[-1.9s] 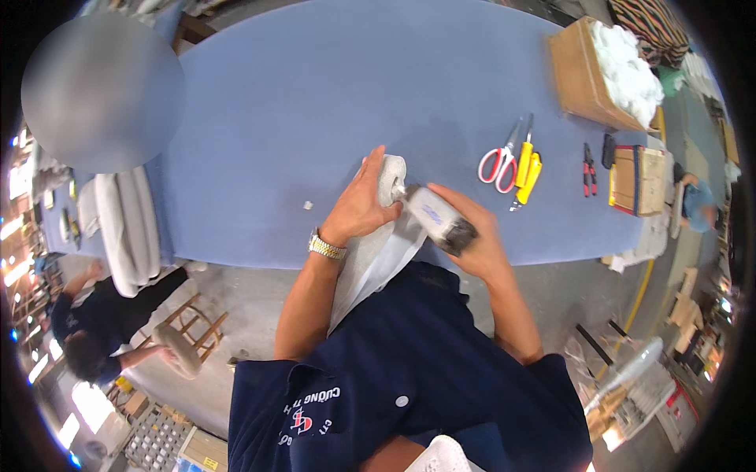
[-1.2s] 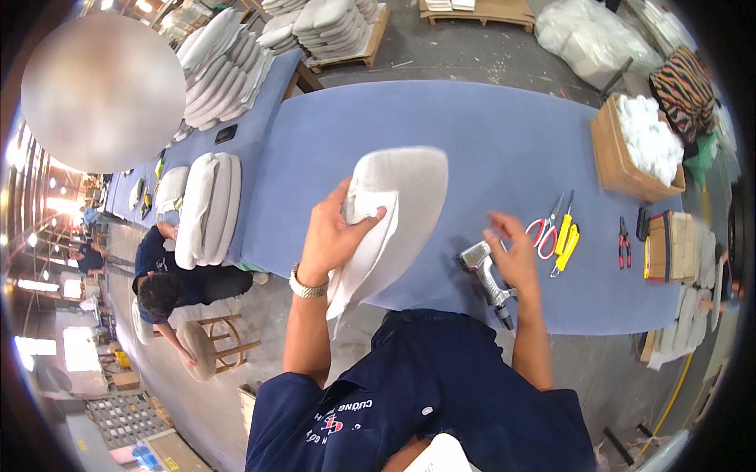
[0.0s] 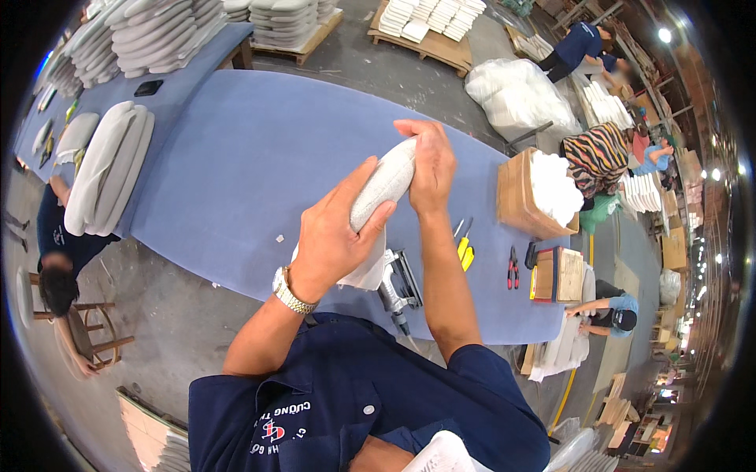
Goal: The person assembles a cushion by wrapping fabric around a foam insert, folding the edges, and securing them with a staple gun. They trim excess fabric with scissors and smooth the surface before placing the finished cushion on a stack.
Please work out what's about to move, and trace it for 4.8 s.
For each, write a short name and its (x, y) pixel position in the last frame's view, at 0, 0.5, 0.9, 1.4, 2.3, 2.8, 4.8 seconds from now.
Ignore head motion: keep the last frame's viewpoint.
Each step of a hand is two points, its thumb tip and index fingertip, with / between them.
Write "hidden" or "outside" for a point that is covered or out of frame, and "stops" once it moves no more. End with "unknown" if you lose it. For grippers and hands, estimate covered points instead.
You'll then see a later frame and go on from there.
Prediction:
grey fabric-covered cushion: (376, 206) (364, 209) (380, 205) (364, 208) (268, 212) (323, 255) (319, 261)
left hand: (387, 204)/(374, 161) (388, 202)/(366, 156) (401, 217)/(381, 161) (328, 278)/(315, 234) (215, 180)/(226, 165) (352, 243)/(332, 209) (350, 251)/(330, 217)
right hand: (416, 138)/(401, 127) (366, 164)/(400, 145) (447, 123)/(407, 145) (444, 142)/(405, 151) (406, 233)/(399, 249) (399, 277)/(374, 255) (595, 406)/(605, 413)

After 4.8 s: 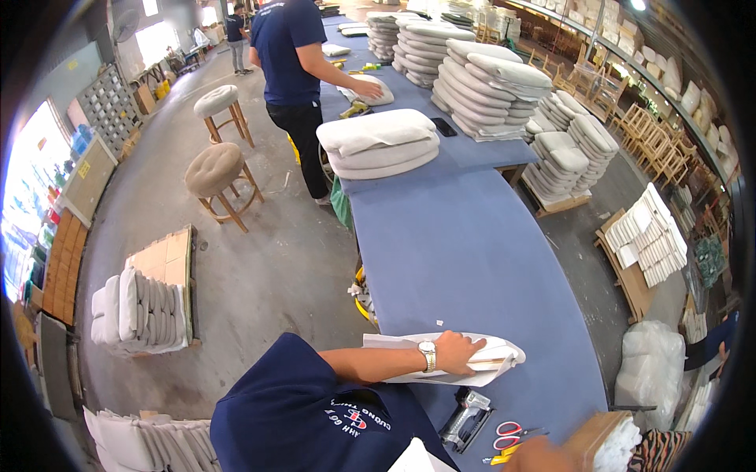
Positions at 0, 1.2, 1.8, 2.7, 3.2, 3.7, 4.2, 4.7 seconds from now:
grey fabric-covered cushion: (446, 359) (456, 362) (452, 361) (502, 314) (528, 336) (538, 378) (538, 370) (511, 334)
left hand: (471, 373)/(483, 341) (463, 367)/(487, 337) (474, 338)/(466, 335) (552, 234)/(557, 243) (559, 251)/(547, 278) (498, 384)/(515, 344) (512, 374)/(517, 340) (549, 290)/(530, 283)

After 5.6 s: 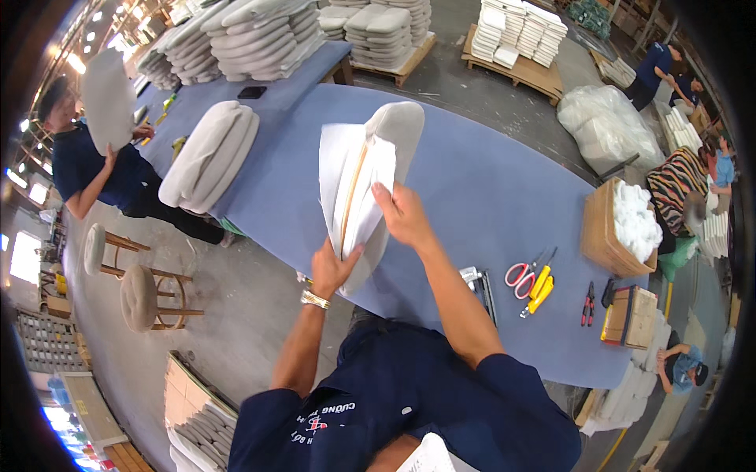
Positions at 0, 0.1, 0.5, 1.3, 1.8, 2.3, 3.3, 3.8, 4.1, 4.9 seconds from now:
grey fabric-covered cushion: (369, 189) (378, 200) (413, 290) (417, 294) (431, 269) (428, 260) (433, 247) (429, 229) (423, 228) (435, 231)
silver pneumatic staple gun: (478, 290) (478, 290) (478, 290) (478, 290) (478, 290) (478, 290) (478, 290) (478, 290) (469, 297) (500, 218)
left hand: (364, 254)/(340, 238) (367, 261)/(345, 244) (392, 321)/(384, 279) (467, 253)/(473, 246) (473, 191)/(471, 195) (461, 185)/(463, 191) (480, 202)/(478, 207) (468, 192)/(475, 194) (463, 196)/(474, 192) (463, 202)/(481, 190)
right hand: (377, 189)/(373, 194) (399, 188)/(389, 191) (453, 268)/(442, 267) (474, 259)/(460, 256) (484, 202)/(472, 211) (457, 204)/(457, 213) (464, 208)/(467, 219) (447, 213)/(450, 216) (458, 311)/(476, 295) (487, 230)/(495, 198)

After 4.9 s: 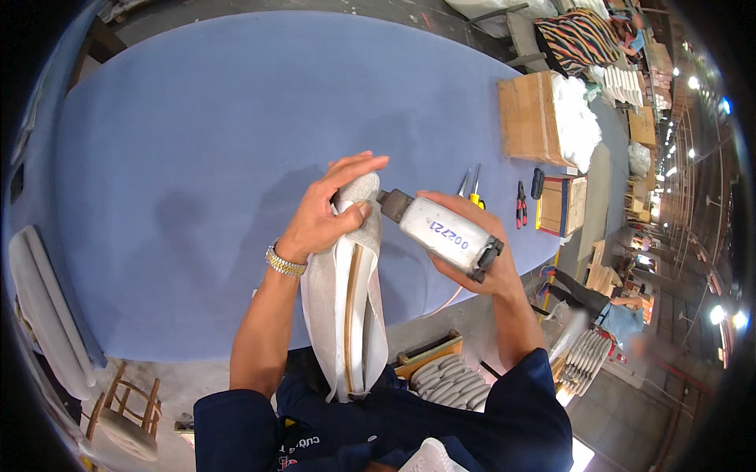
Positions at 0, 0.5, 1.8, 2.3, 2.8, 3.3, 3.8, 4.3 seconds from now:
grey fabric-covered cushion: (347, 289) (342, 283) (348, 293) (347, 292) (339, 287) outside (371, 357) (419, 294)
silver pneumatic staple gun: (444, 232) (428, 245) (405, 211) (401, 206) (394, 244) (406, 289) stops
left hand: (368, 213)/(383, 163) (362, 218)/(387, 163) (376, 134)/(385, 177) (368, 127)/(380, 166) (339, 116)/(355, 158) outside outside/(426, 430) (420, 385)/(381, 247)
right hand: (430, 262)/(425, 195) (419, 282)/(410, 202) (403, 238)/(374, 171) (398, 235)/(371, 166) (402, 260)/(382, 203) (401, 255)/(406, 224) (527, 193)/(381, 209) (526, 151)/(478, 145)

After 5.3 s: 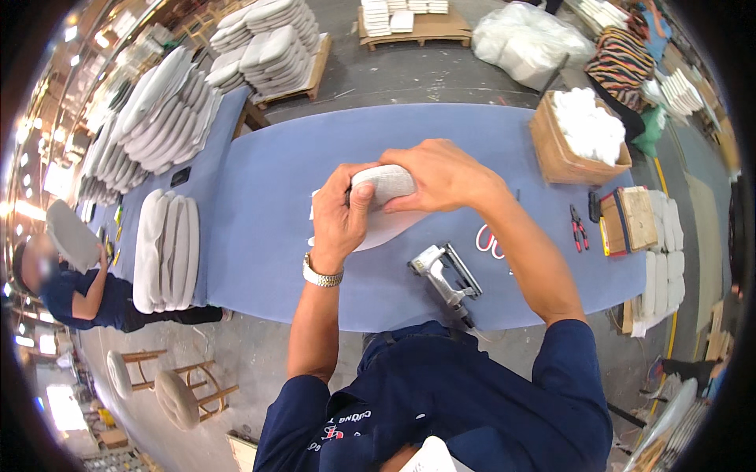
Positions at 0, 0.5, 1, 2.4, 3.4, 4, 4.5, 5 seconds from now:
grey fabric-covered cushion: (378, 203) (371, 213) (388, 215) (387, 212) (406, 217) (374, 295) (387, 299) (384, 296)
left hand: (372, 181)/(373, 170) (364, 207)/(360, 188) (406, 227)/(379, 186) (349, 257)/(339, 236) (365, 268)/(360, 245) (341, 252)/(337, 274) (351, 265)/(356, 284) (350, 268)/(345, 290)
right hand: (391, 211)/(391, 175) (370, 206)/(385, 173) (399, 112)/(376, 149) (448, 95)/(417, 130) (444, 103)/(419, 134) (419, 192)/(402, 206) (407, 291)/(416, 252) (415, 286)/(427, 283)

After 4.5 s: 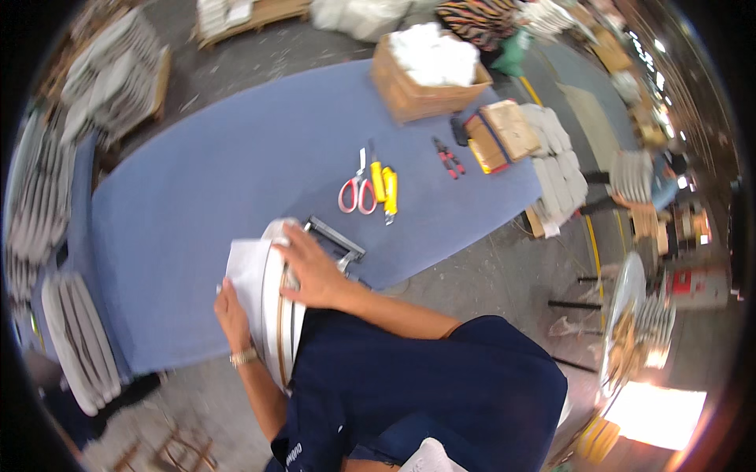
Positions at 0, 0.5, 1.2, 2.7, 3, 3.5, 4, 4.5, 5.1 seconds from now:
grey fabric-covered cushion: (272, 301) (268, 299) (165, 284) (224, 249) (232, 252) (231, 247) (235, 246) (243, 250) (235, 265)
red and white scissors: (358, 189) (358, 189) (358, 189) (358, 189) (358, 189) (348, 189) (307, 240) (318, 246) (304, 261)
left hand: (224, 281)/(238, 297) (225, 283)/(230, 308) (174, 334)/(168, 317) (221, 349)/(214, 340) (224, 348)/(217, 340) (220, 336)/(201, 313) (217, 323)/(206, 300) (230, 328)/(232, 307) (246, 328)/(236, 323)
right hand: (286, 284)/(278, 243) (291, 277)/(303, 269) (131, 272)/(142, 264) (199, 301)/(199, 301) (348, 202)/(349, 198) (340, 200)/(356, 187) (301, 255)/(298, 228) (306, 245)/(298, 242) (304, 287)/(288, 260)

